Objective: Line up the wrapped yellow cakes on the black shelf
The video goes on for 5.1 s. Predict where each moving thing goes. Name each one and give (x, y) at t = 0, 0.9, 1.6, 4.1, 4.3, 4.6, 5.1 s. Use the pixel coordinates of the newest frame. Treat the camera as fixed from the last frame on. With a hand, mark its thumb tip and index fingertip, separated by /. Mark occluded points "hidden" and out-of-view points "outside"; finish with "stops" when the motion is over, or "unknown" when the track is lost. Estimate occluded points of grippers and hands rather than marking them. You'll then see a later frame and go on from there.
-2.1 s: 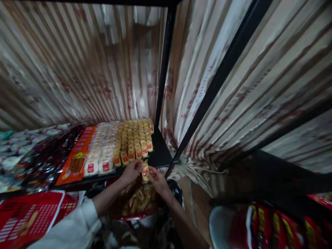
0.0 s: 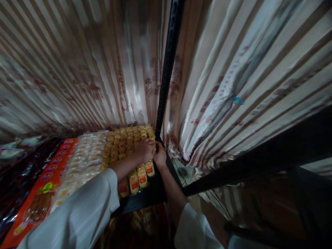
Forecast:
wrapped yellow cake with red label: (155, 146) (155, 145) hidden (151, 140) stops
left hand: (155, 149)/(155, 152) (155, 148)/(155, 150) (156, 148)/(156, 150) outside/(124, 243) outside/(126, 247) (119, 248)/(122, 233) outside
right hand: (154, 149)/(155, 143) (153, 147)/(152, 139) (153, 146)/(155, 136) (111, 229)/(110, 235) unknown

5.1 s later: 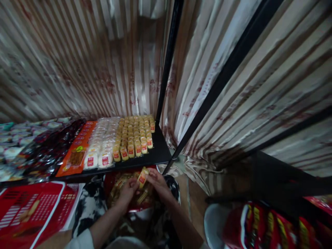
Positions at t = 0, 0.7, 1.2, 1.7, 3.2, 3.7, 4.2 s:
wrapped yellow cake with red label: (143, 178) (155, 154) (159, 132) (155, 130) (155, 126) hidden hidden
left hand: (141, 181)/(138, 182) (154, 152)/(155, 147) (155, 131)/(157, 126) (152, 131)/(152, 133) (154, 134)/(154, 134) (155, 133)/(155, 134) (157, 134)/(158, 135)
right hand: (146, 175)/(146, 172) (155, 152)/(154, 146) (157, 134)/(158, 130) (155, 132)/(155, 129) (157, 120)/(150, 122) (158, 118)/(151, 120) (164, 132)/(161, 130)

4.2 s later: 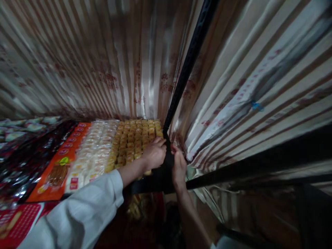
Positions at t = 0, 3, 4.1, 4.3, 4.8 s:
wrapped yellow cake with red label: hidden hidden (162, 168) (168, 157) (162, 145)
left hand: (166, 151)/(166, 151) (119, 230)/(125, 213) (160, 167)/(164, 154) (159, 154)/(167, 148) (157, 153)/(163, 155)
right hand: (177, 152)/(171, 145) (140, 219)/(141, 214) (161, 177)/(164, 165) (163, 160)/(168, 151) (160, 148)/(163, 142)

